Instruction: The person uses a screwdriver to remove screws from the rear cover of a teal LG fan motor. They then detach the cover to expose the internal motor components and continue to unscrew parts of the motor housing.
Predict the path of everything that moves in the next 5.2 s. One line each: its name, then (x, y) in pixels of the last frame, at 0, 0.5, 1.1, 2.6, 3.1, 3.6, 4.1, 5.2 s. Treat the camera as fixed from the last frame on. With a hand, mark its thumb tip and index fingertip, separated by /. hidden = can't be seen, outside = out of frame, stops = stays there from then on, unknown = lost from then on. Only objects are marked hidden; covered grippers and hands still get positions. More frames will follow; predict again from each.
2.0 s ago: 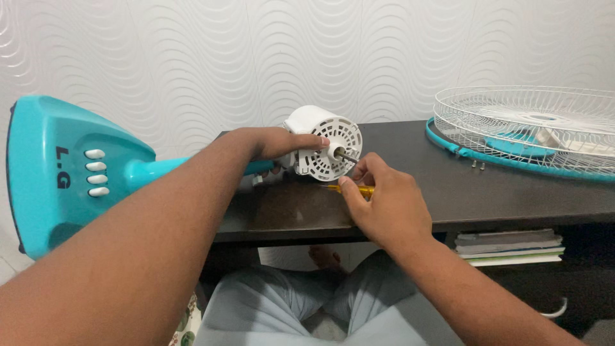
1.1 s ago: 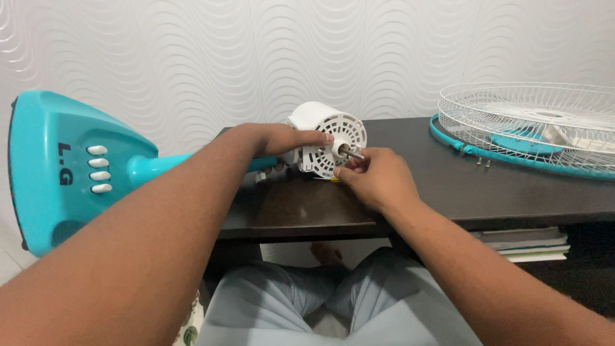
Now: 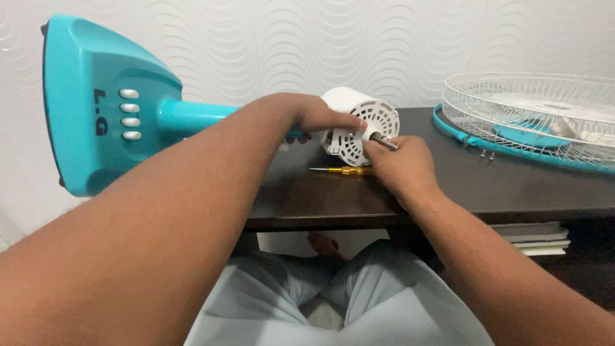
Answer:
yellow screwdriver: (350, 170) (350, 170) (350, 170) (350, 170) (350, 170) (350, 170) (365, 185) (382, 152)
left hand: (364, 129)/(328, 123) (369, 130)/(333, 131) (368, 132)/(335, 132) (369, 133)/(333, 136) (370, 131)/(335, 132) (374, 120)/(335, 129) (371, 129)/(333, 132) (370, 129)/(329, 137)
right hand: (367, 143)/(373, 156) (513, 151)/(520, 148) (513, 161)/(518, 156) (483, 175)/(497, 160) (481, 197)/(499, 183) (361, 181)/(365, 162) (379, 181)/(377, 185) (387, 164)/(393, 173)

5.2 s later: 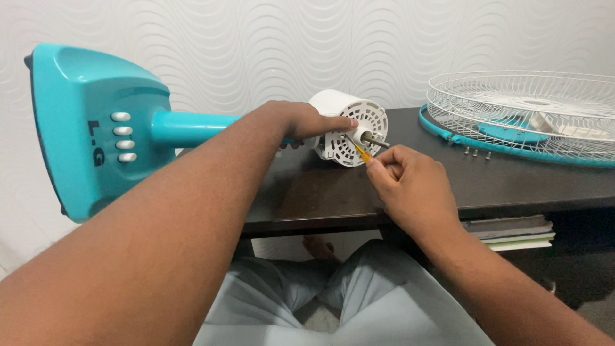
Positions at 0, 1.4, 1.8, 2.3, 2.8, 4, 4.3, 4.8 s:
yellow screwdriver: (364, 155) (369, 150) (362, 146) (366, 153) (372, 149) (370, 146) (365, 143) (377, 145)
right hand: (374, 164)/(380, 173) (368, 151)/(374, 149) (367, 142)/(382, 167) (362, 159)/(371, 147) (367, 151)/(378, 148) (363, 148)/(371, 137) (370, 139)/(382, 147) (365, 144)/(379, 150)

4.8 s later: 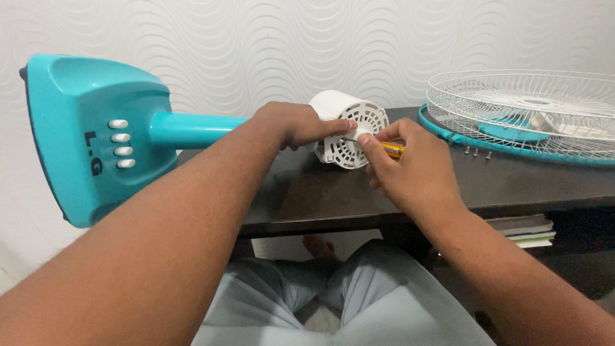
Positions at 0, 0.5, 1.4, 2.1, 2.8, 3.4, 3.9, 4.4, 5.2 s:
right hand: (366, 145)/(379, 151) (364, 144)/(374, 137) (368, 149)/(377, 146) (363, 150)/(367, 138) (374, 146)/(384, 159) (373, 147)/(387, 149) (367, 140)/(386, 152) (367, 150)/(378, 143) (363, 146)/(377, 148)

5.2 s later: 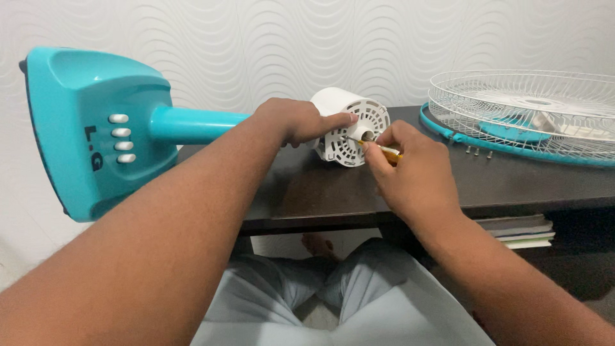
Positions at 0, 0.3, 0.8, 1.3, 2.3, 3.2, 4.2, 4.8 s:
yellow screwdriver: (371, 146) (371, 144) (372, 145) (371, 145) (352, 174) (353, 180) stops
left hand: (356, 126)/(308, 141) (355, 126)/(307, 141) (355, 126)/(307, 142) (356, 126)/(307, 140) (355, 125)/(304, 141) (352, 123)/(304, 142) (353, 123)/(317, 133) (343, 118)/(312, 126)
right hand: (365, 143)/(378, 145) (367, 150)/(375, 138) (366, 149)/(366, 139) (368, 148)/(366, 137) (344, 187)/(355, 169) (350, 146)/(354, 134) (348, 141)/(353, 137) (348, 148)/(353, 142)

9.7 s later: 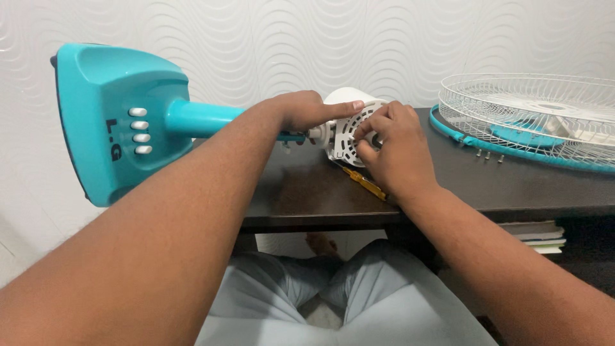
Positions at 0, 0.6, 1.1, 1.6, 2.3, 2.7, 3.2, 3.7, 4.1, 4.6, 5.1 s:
small metal screw: hidden (354, 140) hidden hidden hidden (516, 164) stops
right hand: (361, 144)/(360, 139) (360, 144)/(360, 139) (393, 123)/(390, 122) (420, 163)/(422, 164) (523, 175)/(528, 170) (527, 177)/(536, 167) (510, 186)/(524, 174) (495, 182)/(507, 167) (491, 184)/(507, 169) (444, 198)/(471, 193) (355, 196)/(376, 189)

